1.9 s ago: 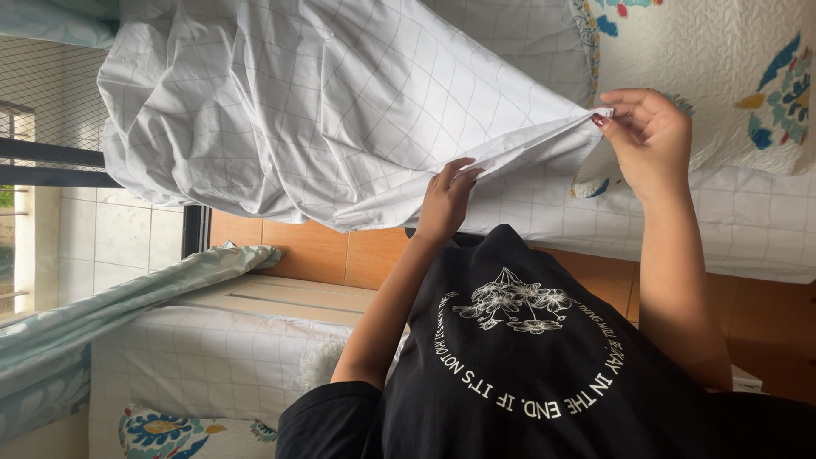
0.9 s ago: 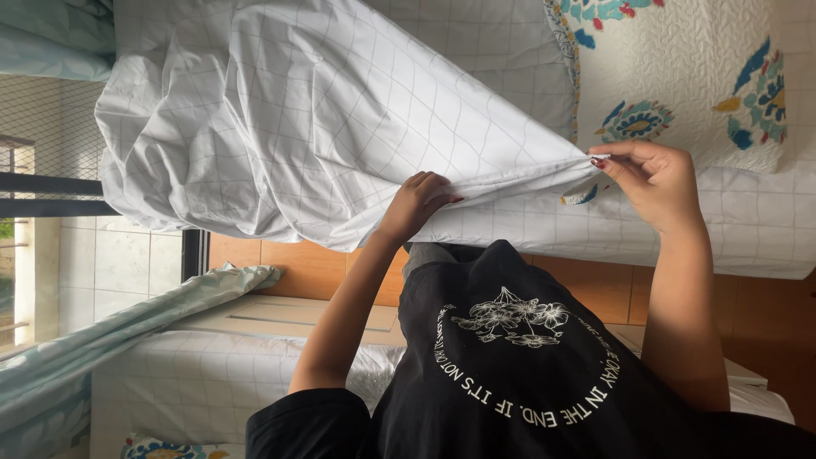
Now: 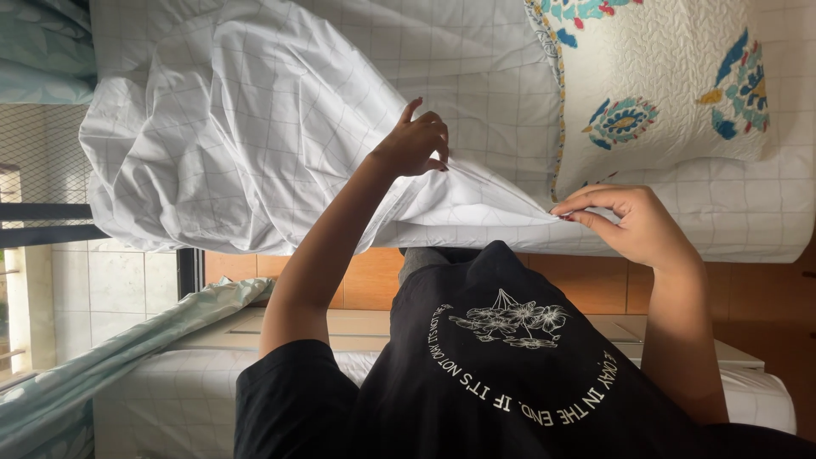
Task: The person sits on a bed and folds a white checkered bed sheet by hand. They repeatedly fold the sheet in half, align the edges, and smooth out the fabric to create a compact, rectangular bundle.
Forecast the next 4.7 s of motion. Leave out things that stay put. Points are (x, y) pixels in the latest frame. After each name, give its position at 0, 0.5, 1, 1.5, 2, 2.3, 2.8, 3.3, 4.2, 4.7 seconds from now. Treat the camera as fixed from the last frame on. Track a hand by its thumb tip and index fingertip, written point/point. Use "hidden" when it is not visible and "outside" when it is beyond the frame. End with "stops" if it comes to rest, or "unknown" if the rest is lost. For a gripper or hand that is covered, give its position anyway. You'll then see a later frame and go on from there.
white checkered bed sheet: (287, 140) (315, 138) (321, 139) (312, 149) (307, 157) (305, 158) (306, 157) (310, 161) (311, 165) (306, 161)
left hand: (443, 170)/(439, 165) (425, 95)/(428, 93) (446, 210)/(458, 197) (457, 218)/(462, 210) (453, 238)/(465, 224) (461, 221)/(464, 216) (461, 210)/(466, 206) (476, 206)/(471, 193) (410, 220)/(408, 194) (403, 201)/(397, 196)
right hand: (573, 219)/(558, 212) (621, 76)/(618, 66) (610, 192)/(607, 185) (614, 211)/(612, 202) (594, 233)/(589, 226) (542, 228)/(550, 203) (498, 211)/(492, 201) (532, 186)/(528, 189) (610, 151)/(602, 161) (605, 161)/(598, 168)

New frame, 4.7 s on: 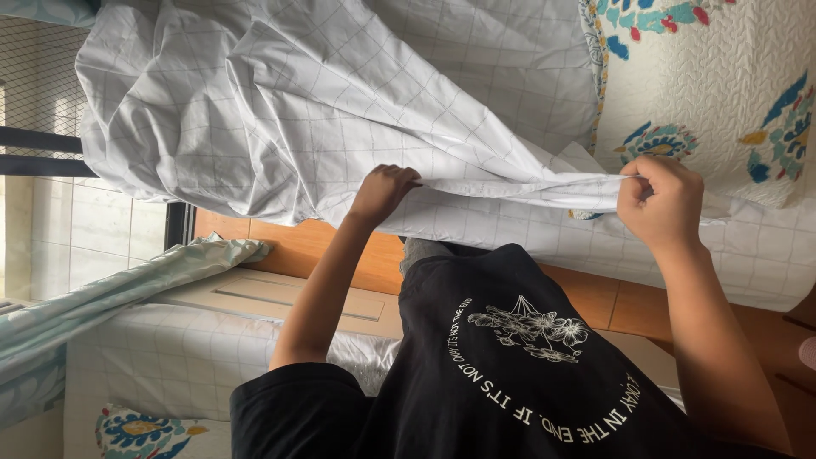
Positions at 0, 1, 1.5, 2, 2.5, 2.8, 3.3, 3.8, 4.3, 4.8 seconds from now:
white checkered bed sheet: (325, 128) (319, 99) (293, 113) (296, 74) (317, 132) (320, 137) (324, 146) (357, 159) (365, 159) (352, 170)
left hand: (418, 183)/(413, 177) (435, 130)/(437, 127) (379, 100)/(377, 96) (261, 32)/(261, 29) (363, 244)/(370, 232) (376, 248)/(374, 236) (395, 129)/(388, 119) (391, 105)/(374, 105) (394, 111)/(376, 103) (478, 278)/(479, 262)
right hand: (639, 175)/(631, 180) (661, 193)/(656, 190) (653, 114)/(645, 116) (690, 7)/(674, 17) (526, 209)/(517, 208) (527, 216)/(525, 202) (559, 130)/(578, 117) (560, 143)/(582, 140) (566, 161)/(580, 170) (564, 207)/(596, 203)

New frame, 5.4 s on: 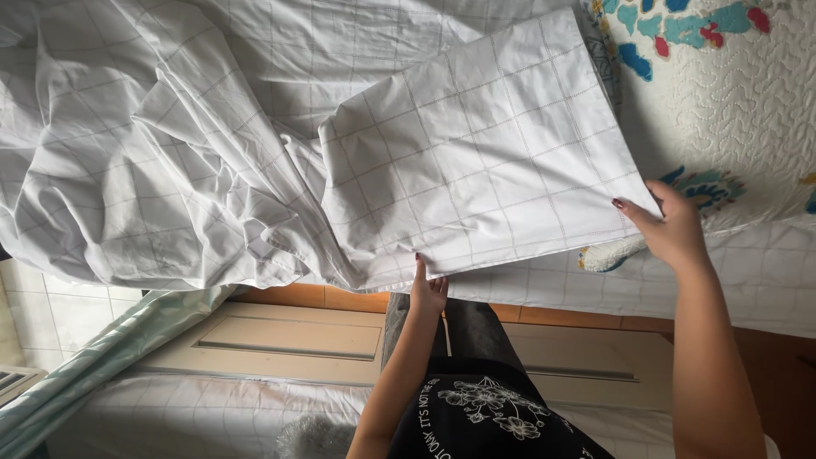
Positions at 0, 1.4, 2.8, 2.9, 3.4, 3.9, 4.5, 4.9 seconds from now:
white checkered bed sheet: (325, 179) (383, 152) (378, 154) (375, 158) (367, 156) (373, 156) (364, 159) (374, 155)
left hand: (417, 257)/(428, 267) (407, 223)/(411, 219) (349, 216)/(384, 215) (356, 218)/(377, 221) (332, 229)/(353, 219) (279, 232)/(263, 240) (289, 253)/(252, 261) (316, 155)/(296, 160)
right hand: (618, 204)/(628, 191) outside (539, 261)/(520, 266) (524, 258)/(507, 264) (501, 228)/(489, 233) (539, 239)/(537, 237) (550, 246)/(544, 244) (579, 242)/(570, 240)

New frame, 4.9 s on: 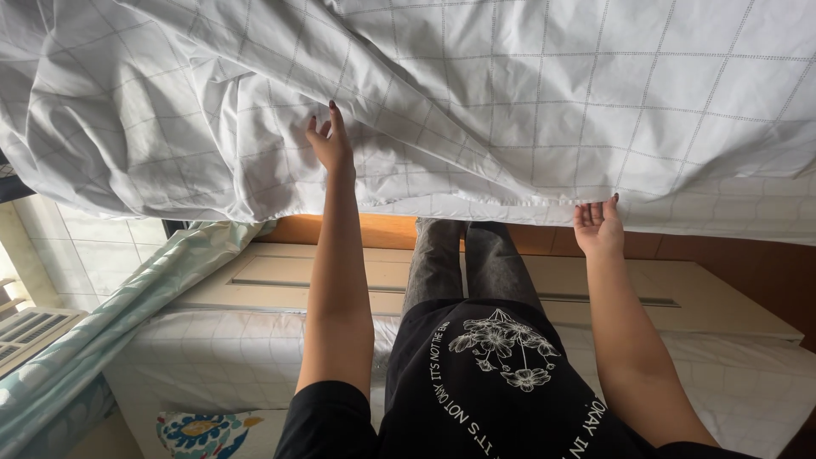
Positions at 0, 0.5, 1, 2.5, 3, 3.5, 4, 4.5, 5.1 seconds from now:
white checkered bed sheet: (395, 108) (397, 108) (386, 115) (386, 120) (377, 129) (380, 132) (383, 122) (368, 120) (320, 109)
left hand: (334, 110)/(311, 116) (311, 126)/(317, 125) (308, 202)/(316, 198) (283, 210)/(294, 203) (341, 205)/(347, 205) (361, 203)/(368, 221) (330, 209)/(337, 203) (310, 206)/(321, 192) (265, 193)/(268, 184)
right hand: (614, 197)/(604, 195) (593, 189)/(581, 207) (571, 190)/(564, 199) (592, 198)/(586, 199) (522, 190)/(521, 198) (521, 191)/(519, 192) (519, 194)/(519, 198) (459, 208)/(452, 216) (408, 173)/(403, 178)

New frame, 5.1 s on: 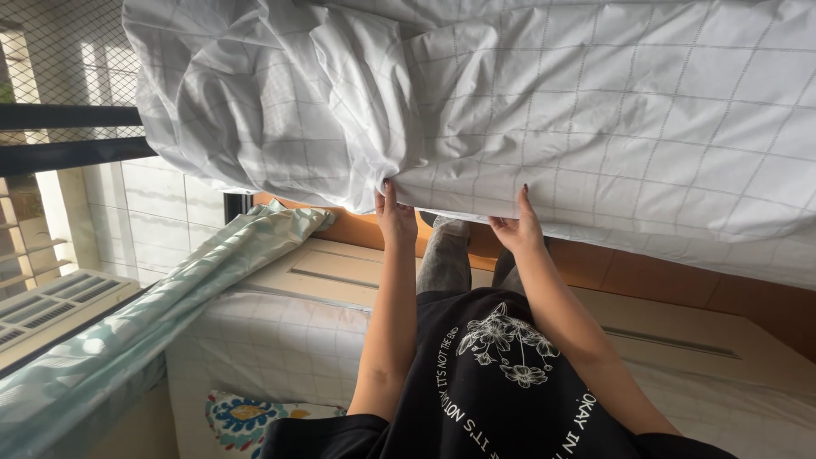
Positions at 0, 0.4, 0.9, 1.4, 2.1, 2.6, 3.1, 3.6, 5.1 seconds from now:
white checkered bed sheet: (453, 115) (450, 112) (443, 102) (422, 101) (429, 127) (438, 135) (444, 121) (445, 131) (473, 121)
left hand: (386, 186)/(386, 178) (392, 192)/(396, 197) (340, 97)/(325, 108) outside (268, 201)/(292, 196) (331, 202)/(343, 211) (313, 172)/(322, 175) (352, 211)/(362, 208) (370, 191)/(382, 194)
right hand: (526, 187)/(510, 192) (528, 177)/(523, 176) (527, 183)/(526, 181) (530, 185)/(528, 184) (544, 201)/(538, 199) (566, 185)/(552, 186) (567, 168)/(563, 172) (548, 212)/(541, 211) (626, 206)/(616, 202)

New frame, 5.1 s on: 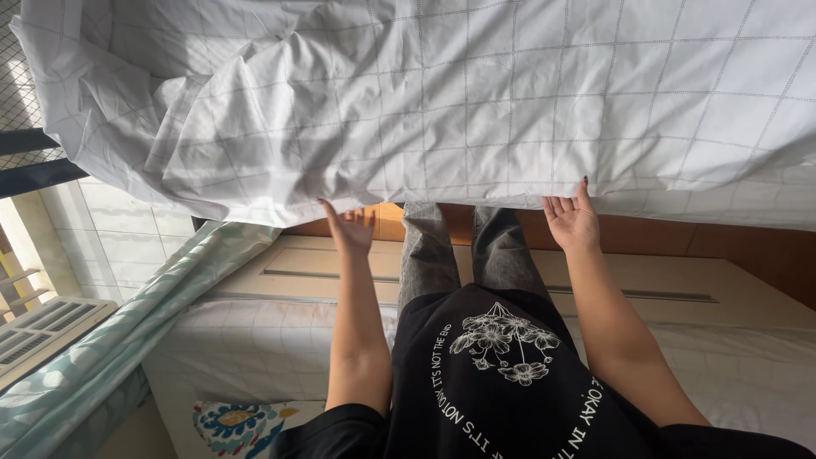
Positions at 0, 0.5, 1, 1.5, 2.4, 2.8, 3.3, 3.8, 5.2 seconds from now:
white checkered bed sheet: (414, 115) (426, 110) (431, 91) (443, 116) (402, 124) (393, 127) (395, 119) (389, 109) (399, 122)
left hand: (320, 202)/(338, 201) (356, 193)/(363, 182) (334, 166)/(344, 162) (359, 209)/(362, 209) (338, 192)/(351, 182) (335, 179)/(345, 178) (310, 176)/(320, 171) (301, 167)/(296, 175) (243, 68)/(252, 89)
right hand: (582, 183)/(574, 179) (586, 162)/(570, 158) (567, 115)/(560, 116) (582, 177)/(578, 176) (433, 168)/(405, 192) (412, 152)/(409, 151) (459, 131)/(459, 136) (551, 77)/(548, 82) (747, 66)/(735, 60)

